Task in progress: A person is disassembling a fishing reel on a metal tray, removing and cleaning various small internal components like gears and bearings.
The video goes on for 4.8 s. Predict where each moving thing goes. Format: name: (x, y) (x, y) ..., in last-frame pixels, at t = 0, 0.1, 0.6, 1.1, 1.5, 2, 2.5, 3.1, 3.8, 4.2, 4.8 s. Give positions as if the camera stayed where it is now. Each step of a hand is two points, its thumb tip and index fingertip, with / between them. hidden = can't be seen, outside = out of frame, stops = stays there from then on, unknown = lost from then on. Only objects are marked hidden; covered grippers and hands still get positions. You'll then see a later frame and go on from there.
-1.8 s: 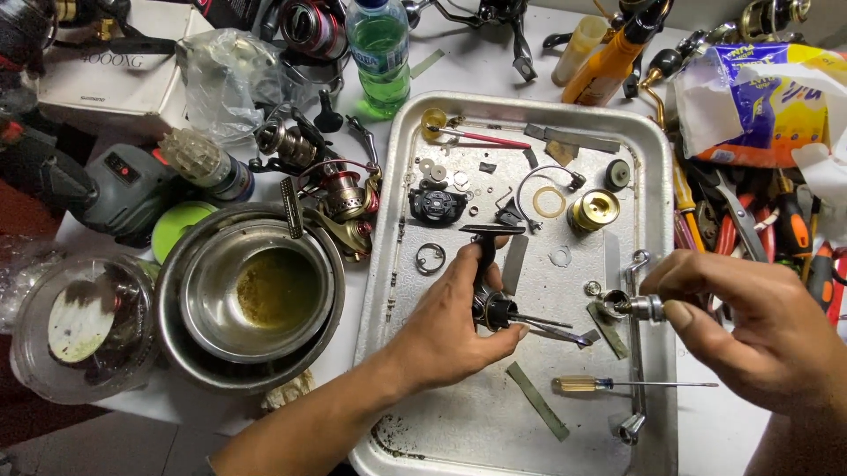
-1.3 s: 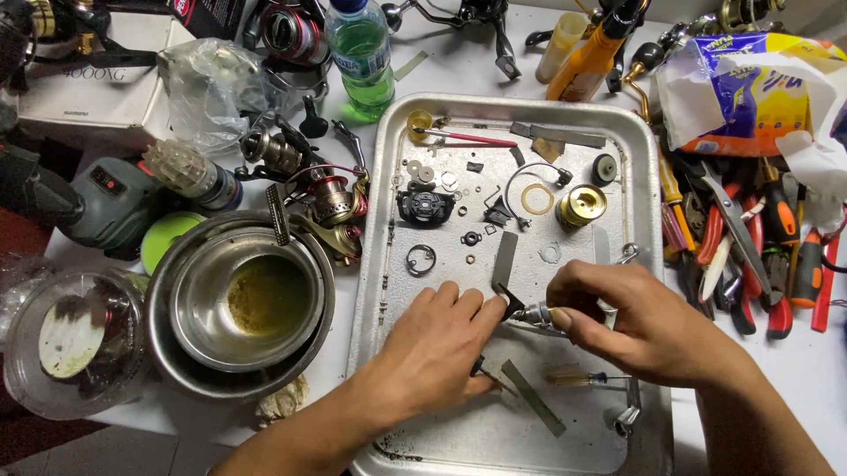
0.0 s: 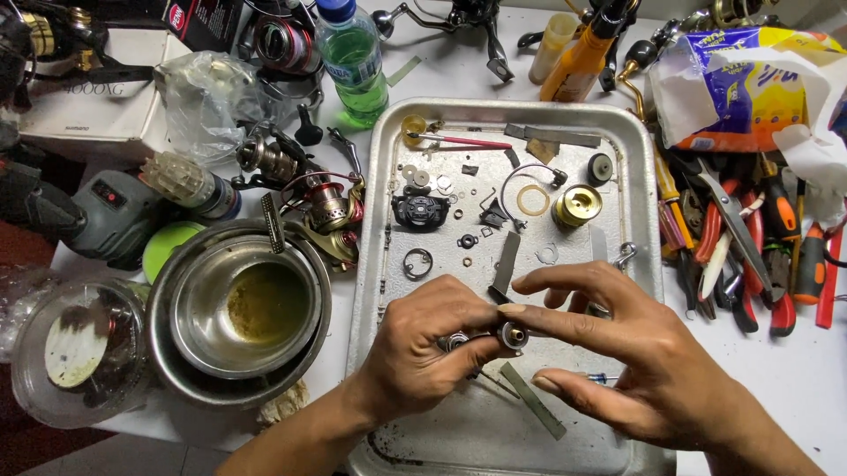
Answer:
brass pinion gear: (513, 335) (513, 333) (511, 328) (519, 338) (518, 326) (511, 317) (503, 301) (502, 297) (505, 303) (490, 283) (480, 292)
small steel ball bearing: hidden hidden hidden hidden hidden (519, 316) (548, 291) (529, 288) stops
small silver sleeve ring: hidden hidden hidden hidden hidden hidden hidden hidden (506, 301) (543, 269) hidden
left hand: (515, 345)/(514, 326) (511, 342)/(515, 319) (508, 336)/(518, 308) (518, 346)/(514, 333) (512, 337)/(517, 311) (509, 328)/(505, 305) (505, 321)/(505, 288) (504, 319)/(503, 283) (502, 318)/(499, 289) (484, 305)/(481, 272) (481, 307)/(480, 277)
right hand: (542, 377)/(510, 308) (545, 375)/(512, 310) (552, 372)/(521, 308) (540, 376)/(508, 311) (536, 348)/(527, 303) (515, 334)/(528, 312) (551, 310)/(545, 282) (531, 305)/(535, 274) (507, 321)/(510, 306) (543, 289)/(547, 274) (478, 301)/(485, 288)

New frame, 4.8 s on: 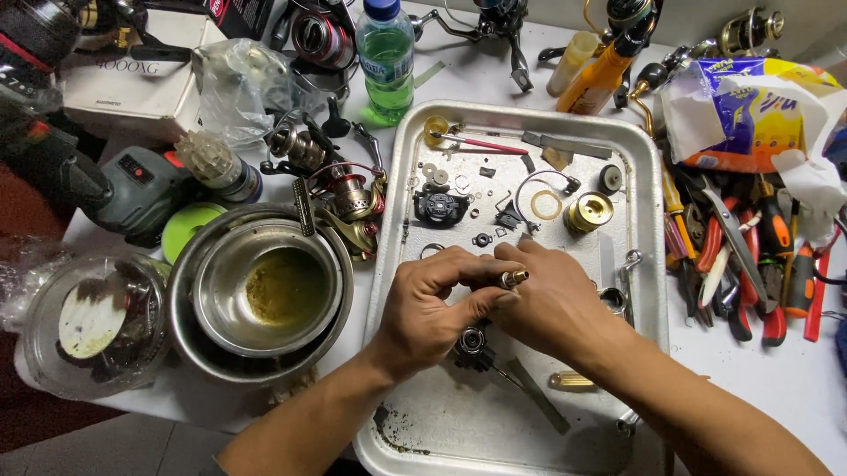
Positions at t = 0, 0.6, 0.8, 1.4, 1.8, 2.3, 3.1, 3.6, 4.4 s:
brass pinion gear: (513, 278) (517, 277) (518, 279) (477, 233) (509, 265) (522, 275) (486, 239) (492, 243) (519, 283)
small metal ring with tabs: hidden hidden hidden hidden hidden (508, 276) (479, 284) stops
left hand: (514, 292)/(514, 264) (510, 294)/(510, 264) (510, 295)/(513, 265) (481, 247)/(482, 229) (501, 281)/(502, 254) (513, 296)/(506, 261) (473, 252)/(474, 247) (474, 259)/(487, 264) (479, 260)/(482, 258)
right hand: (495, 296)/(501, 284) (525, 291)/(529, 280) (520, 289)/(522, 277) (472, 286)/(485, 278) (537, 283)/(519, 268) (518, 290)/(514, 278) (495, 278)/(501, 261) (526, 262)/(518, 243) (535, 296)/(532, 282)

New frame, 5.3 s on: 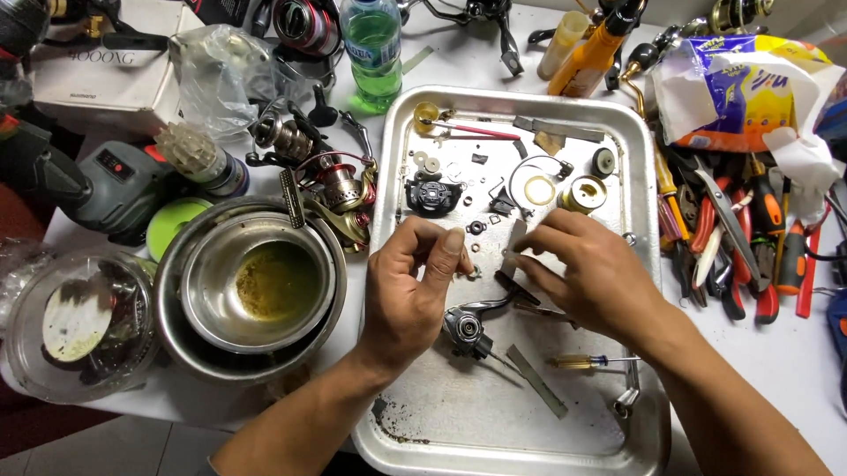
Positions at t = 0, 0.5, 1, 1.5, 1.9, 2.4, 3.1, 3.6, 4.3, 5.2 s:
small steel ball bearing: hidden (539, 272) (534, 283) (524, 288) (524, 286) (523, 282) (551, 277) (541, 283) hidden hidden
left hand: (459, 232)/(462, 258) (474, 238)/(473, 237) (520, 286)/(508, 247) (514, 298)/(510, 246) (516, 294)/(513, 236) (510, 285)/(499, 231) (503, 275)/(489, 228) (508, 278)/(491, 225) (526, 295)/(507, 239) (507, 271)/(498, 236)
right hand: (518, 263)/(520, 252) (537, 289)/(545, 263) (531, 299)/(539, 275) (518, 302)/(522, 279) (519, 304)/(525, 279) (520, 302)/(534, 279) (552, 287)/(562, 274) (546, 285)/(549, 272) (535, 296)/(542, 282) (539, 301)/(531, 286)

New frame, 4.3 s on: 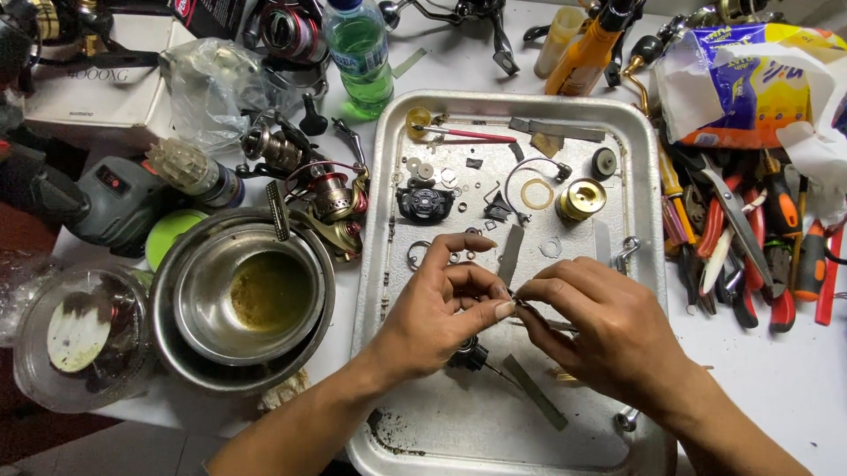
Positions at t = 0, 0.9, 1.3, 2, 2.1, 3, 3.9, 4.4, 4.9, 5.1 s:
thin metal bearing collar: (513, 300) hidden hidden hidden hidden hidden hidden hidden (530, 287) (530, 287)
left hand: (509, 310)/(493, 250) (488, 285)/(479, 249) (488, 284)/(480, 256) (485, 280)/(480, 270) (484, 277)/(479, 270) (489, 281)/(484, 273) (408, 230)/(479, 255) (460, 251)/(470, 215) (454, 255)/(457, 218) (459, 265)/(464, 229)
right hand: (520, 310)/(527, 296) (530, 313)/(521, 297) (523, 318)/(514, 302) (520, 315)/(508, 301) (522, 314)/(508, 297) (525, 313)/(514, 299) (513, 335)/(524, 327) (505, 334)/(517, 325) (537, 308)/(542, 285) (656, 233)/(673, 215)

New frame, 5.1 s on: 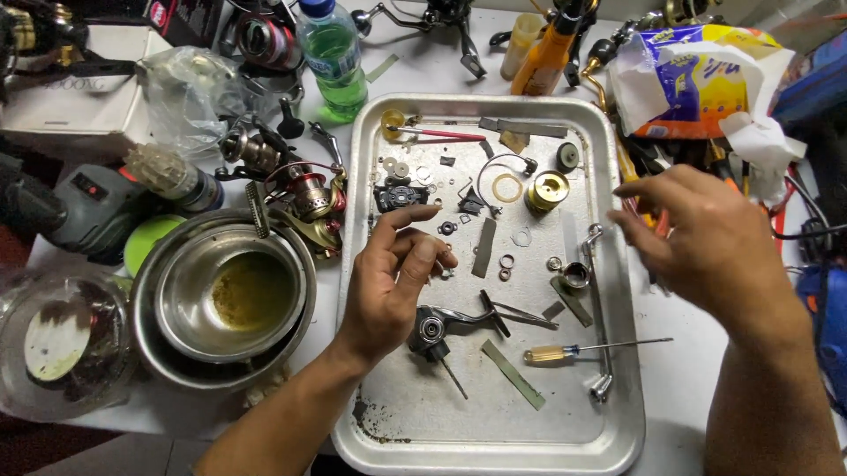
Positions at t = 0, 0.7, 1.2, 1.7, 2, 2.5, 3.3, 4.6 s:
clean white tissue: hidden hidden hidden hidden (513, 330) (668, 298) (744, 333) (744, 333)
crumpled stained tissue: (761, 148) (761, 148) (761, 148) (761, 148) (761, 148) (761, 148) (779, 152) (480, 278)
left hand: (431, 247)/(437, 215) (493, 367)/(490, 338) (499, 336)/(492, 326) (487, 308)/(490, 257) (479, 327)/(497, 271) (480, 297)/(472, 234) (480, 287)/(483, 270) (466, 304)/(489, 285)
right hand: (612, 215)/(627, 198) (654, 197)/(663, 173) (736, 91)/(809, 27) unknown

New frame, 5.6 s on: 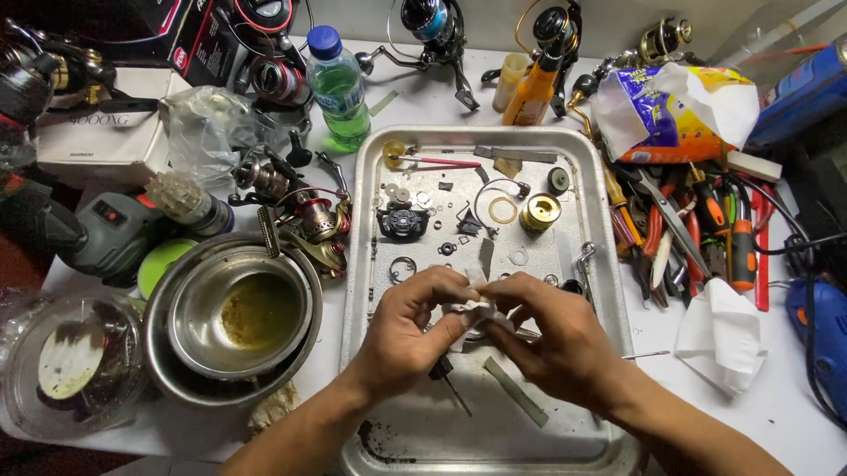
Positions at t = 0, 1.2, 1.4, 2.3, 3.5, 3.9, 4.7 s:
crumpled stained tissue: (476, 307) (648, 243) (547, 300) (554, 273) (513, 311) (685, 254) (677, 259)
left hand: (471, 315)/(475, 306) (380, 258)/(482, 253) (387, 273)/(503, 282) (456, 371)/(517, 280) (478, 329)/(484, 290) (454, 297)/(455, 261) (433, 275)/(437, 254)
right hand: (483, 327)/(482, 289) (672, 239)/(665, 216) (569, 295)/(566, 272) (566, 273)/(568, 268) (558, 313)/(546, 295) (729, 251)/(715, 216) (476, 344)/(487, 332)

